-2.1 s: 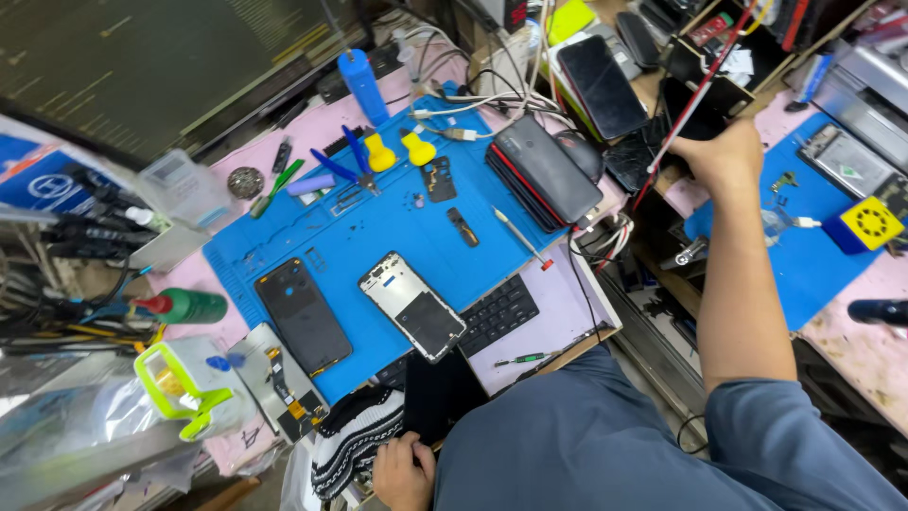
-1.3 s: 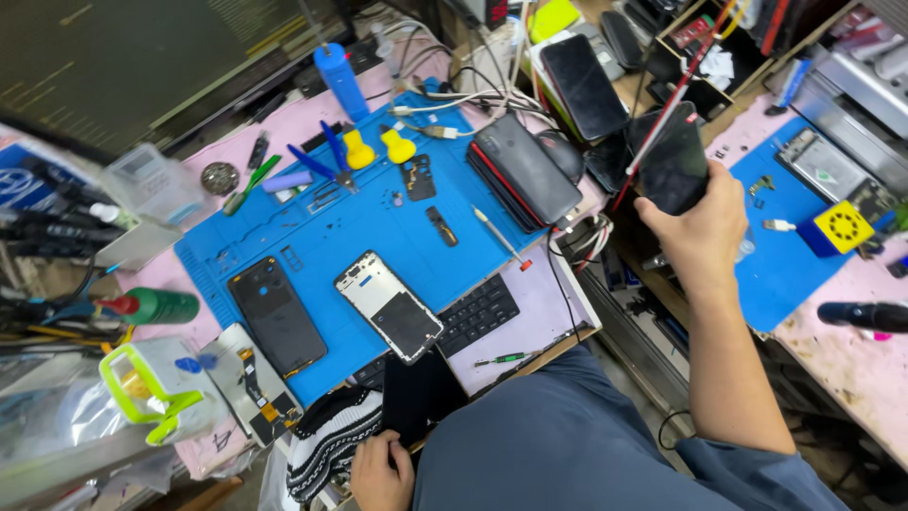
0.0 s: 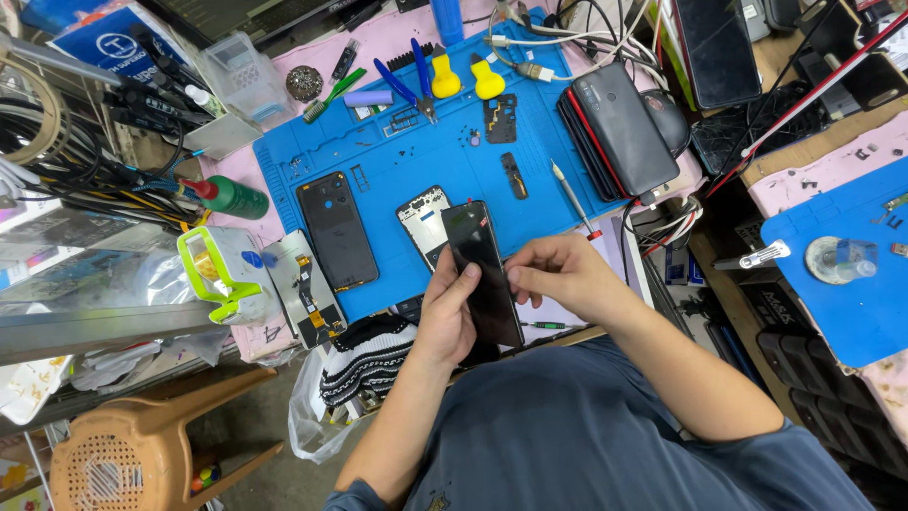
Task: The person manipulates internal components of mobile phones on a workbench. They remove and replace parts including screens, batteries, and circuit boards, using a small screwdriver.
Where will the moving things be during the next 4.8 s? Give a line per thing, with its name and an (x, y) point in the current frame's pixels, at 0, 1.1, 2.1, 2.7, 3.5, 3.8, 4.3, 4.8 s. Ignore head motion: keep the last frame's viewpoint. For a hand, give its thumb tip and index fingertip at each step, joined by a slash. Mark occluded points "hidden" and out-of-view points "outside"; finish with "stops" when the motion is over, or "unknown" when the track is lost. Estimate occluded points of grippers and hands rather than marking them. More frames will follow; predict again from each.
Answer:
phone chassis with green circuit board: (482, 274) (481, 286) (492, 261) (461, 286) (457, 304) (460, 308) (470, 309) (469, 306)
left hand: (476, 266)/(475, 230) (481, 274)/(478, 238) (486, 304)/(468, 220) (406, 267)/(462, 219) (402, 271)/(491, 262) (410, 275)/(483, 265) (428, 274)/(491, 271) (426, 274)/(487, 271)
right hand: (514, 273)/(508, 276) (515, 284)/(514, 286) (530, 266)/(518, 260) (518, 318)/(500, 299) (472, 280)/(468, 267) (480, 282)/(478, 272) stops

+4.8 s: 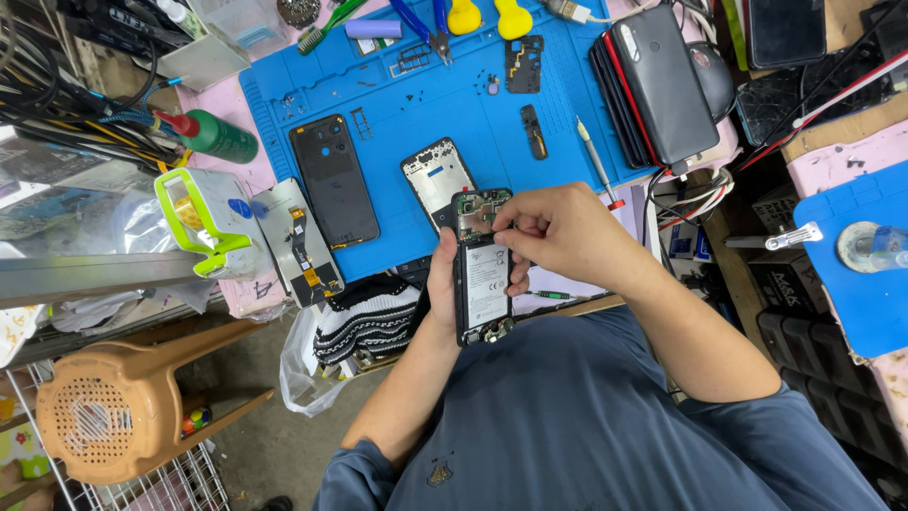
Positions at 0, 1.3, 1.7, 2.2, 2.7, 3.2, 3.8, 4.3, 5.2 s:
phone chassis with green circuit board: (484, 267) (483, 268) (490, 274) (468, 276) (423, 259) (433, 212) (415, 217) (414, 222) (399, 223)
white phone battery: (485, 284) (485, 285) (492, 290) (469, 291) (427, 274) (444, 227) (430, 230) (435, 225) (533, 171)
yellow-handled pry tool: (514, 17) (514, 17) (514, 17) (514, 17) (507, 21) (492, 287) (460, 303) (474, 298) (599, 187)
left hand: (438, 229)/(505, 229) (438, 228)/(507, 231) (457, 234)/(513, 239) (419, 236)/(492, 243) (357, 241)/(451, 217) (366, 210)/(442, 163) (365, 251)/(400, 176) (386, 260)/(412, 185) (330, 230)/(392, 164)
right hand: (503, 240)/(502, 232) (505, 243)/(502, 235) (508, 243)/(509, 239) (516, 121)/(516, 103) (512, 36)/(514, 7) (493, 286)/(495, 264) (465, 298)/(468, 280) (475, 279)/(465, 249) (578, 181)/(574, 162)

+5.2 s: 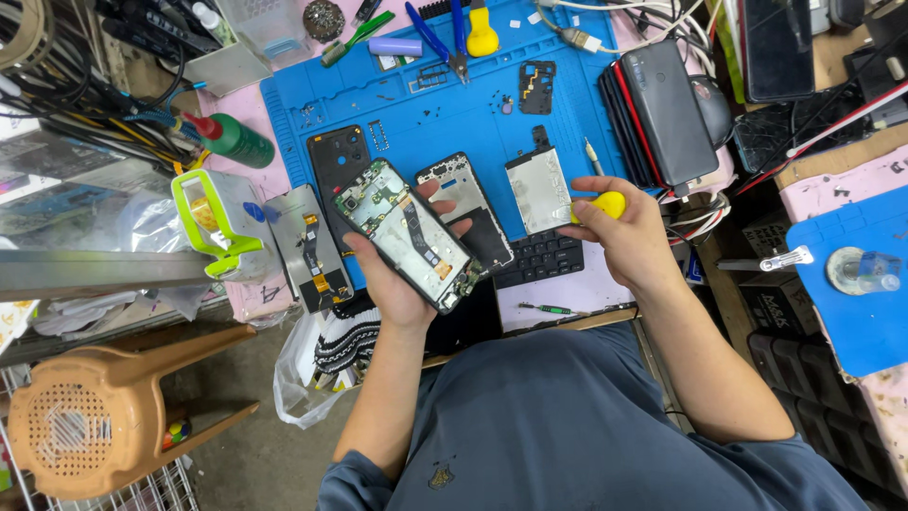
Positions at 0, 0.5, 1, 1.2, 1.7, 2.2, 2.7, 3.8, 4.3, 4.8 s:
phone chassis with green circuit board: (409, 236) (393, 244) (409, 239) (415, 240) (461, 254) (484, 257) (487, 264) (481, 255) (460, 236) (455, 232)
white phone battery: (539, 190) (673, 106) (676, 106) (669, 115) stops
yellow-handled pry tool: (602, 207) (740, 129) (741, 126) (746, 148) (597, 156) (592, 169) stops
left hand: (342, 239)/(404, 179) (328, 247)/(387, 187) (340, 234)/(410, 183) (346, 229)/(418, 184) (401, 223)/(485, 211) (440, 226)/(512, 224) (444, 229)/(519, 238) (440, 221)/(503, 216) (407, 216)/(476, 199) (412, 256)/(424, 183)
right hand: (579, 202)/(575, 185) (711, 118)/(720, 102) (712, 113)/(717, 106) (718, 122)/(721, 123) (564, 177)/(579, 145) (523, 226)/(524, 213) (510, 240)/(516, 229) (501, 230)/(506, 221) (518, 244)/(519, 215) (538, 248)/(513, 227)

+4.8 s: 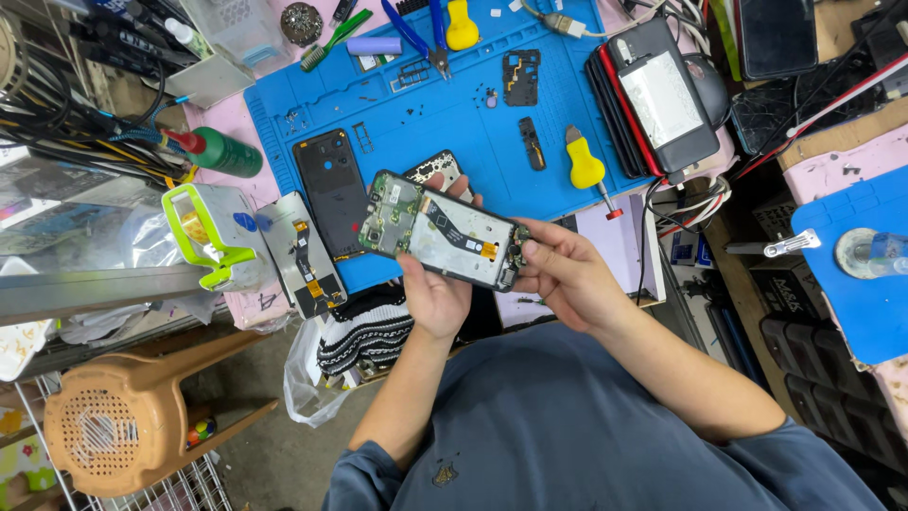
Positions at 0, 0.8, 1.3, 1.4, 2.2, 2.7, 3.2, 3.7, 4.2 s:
phone chassis with green circuit board: (444, 231) (481, 278) (507, 298) (508, 300) (502, 296) (474, 266) (463, 266) (464, 260) (471, 242)
left hand: (398, 260)/(409, 184) (474, 298)/(491, 274) (512, 285)/(527, 268) (512, 286)/(528, 272) (502, 290)/(500, 253) (422, 346)/(361, 222) (449, 310)/(394, 224) (463, 279)/(398, 210) (486, 277)/(402, 180)
right hand: (531, 244)/(506, 222) (546, 275)/(529, 237) (550, 296)/(532, 260) (549, 297)/(531, 263) (554, 279)/(533, 249) (560, 244)/(538, 219) (526, 344)/(519, 276) (520, 337)/(512, 297) (534, 312)/(514, 283)

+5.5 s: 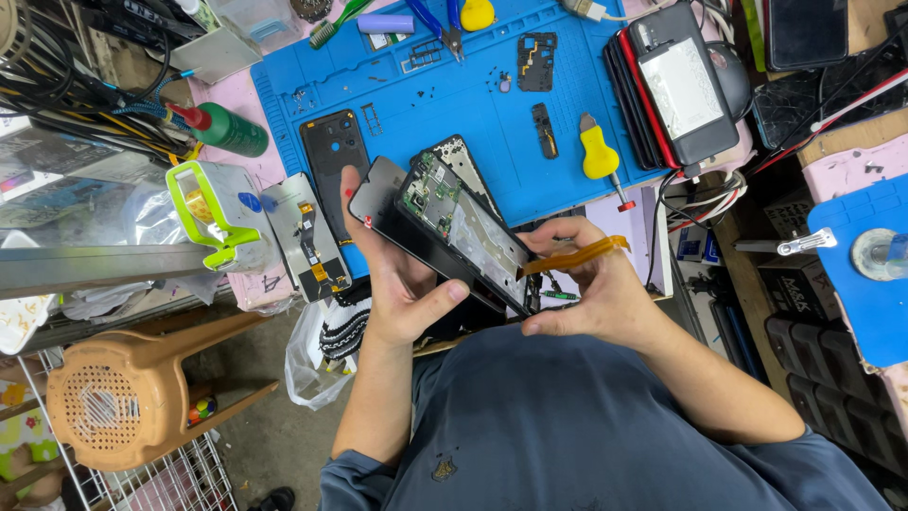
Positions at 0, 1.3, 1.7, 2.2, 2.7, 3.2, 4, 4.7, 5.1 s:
phone chassis with green circuit board: (468, 234) (470, 222) (481, 209) (535, 147) (576, 119) (568, 118) stops
phone screen with red tab and flex cable: (411, 234) (454, 249) (452, 242) (455, 225) (397, 227) (381, 233) (358, 243) (411, 232) (410, 216)
empty silver and black phone midframe: (460, 163) (460, 163) (460, 163) (460, 163) (460, 163) (460, 163) (441, 215) (440, 265) (324, 280)
left hand: (463, 287)/(347, 175) (511, 295)/(431, 192) (504, 276)/(417, 207) (478, 267)/(416, 200) (413, 241)/(371, 197) (394, 244)/(353, 201) (391, 272)/(330, 212) (436, 254)/(398, 196) (429, 232)/(397, 177)
right hand: (530, 329)/(537, 238) (519, 320)/(551, 217) (514, 311)/(565, 212) (553, 257)/(623, 169) (567, 190)/(622, 137) (554, 189)/(596, 144) (524, 242)/(514, 244) (543, 192)/(550, 202) (505, 207)/(490, 166)

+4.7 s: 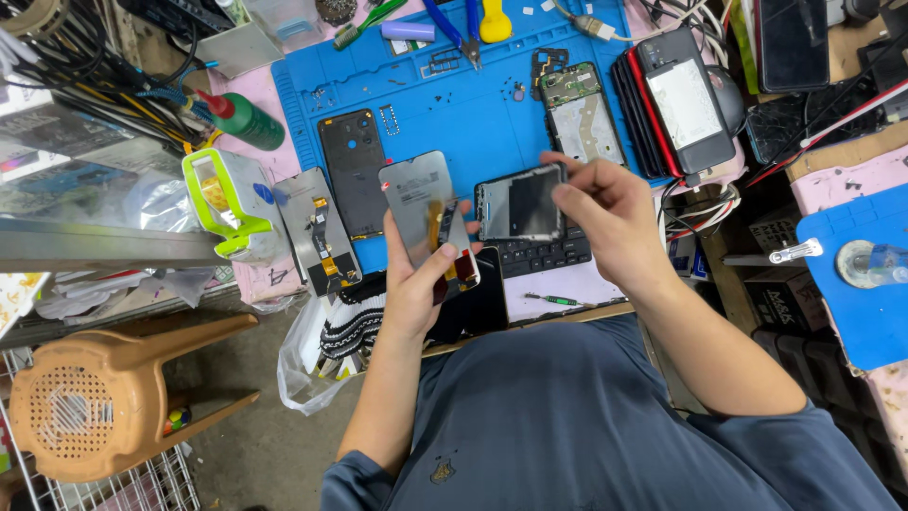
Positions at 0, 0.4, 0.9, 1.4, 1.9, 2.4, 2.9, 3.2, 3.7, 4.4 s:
phone screen with red tab and flex cable: (428, 224) (428, 209) (420, 215) (425, 202) (435, 201) (438, 211) (457, 215) (459, 225) (461, 232) (460, 212)
empty silver and black phone midframe: (521, 204) (446, 193) (476, 178) (515, 168) (509, 165) (512, 177) (532, 182) (535, 179) (541, 179) (535, 196)
left hand: (452, 246)/(416, 191) (447, 224)/(417, 172) (417, 224)/(403, 174) (440, 245)/(415, 182) (452, 243)/(425, 176) (460, 256)/(399, 160) (476, 271)/(411, 163) (475, 277)/(411, 165) (471, 286)/(413, 165) (467, 284)/(387, 164)
right hand: (558, 190)/(564, 201) (527, 198)/(511, 163) (543, 173)/(468, 170) (591, 143)/(498, 153) (557, 161)/(476, 165) (526, 215)/(494, 159) (527, 231)/(502, 165) (530, 231)/(509, 165) (536, 228)/(501, 173) (517, 268)/(494, 186)

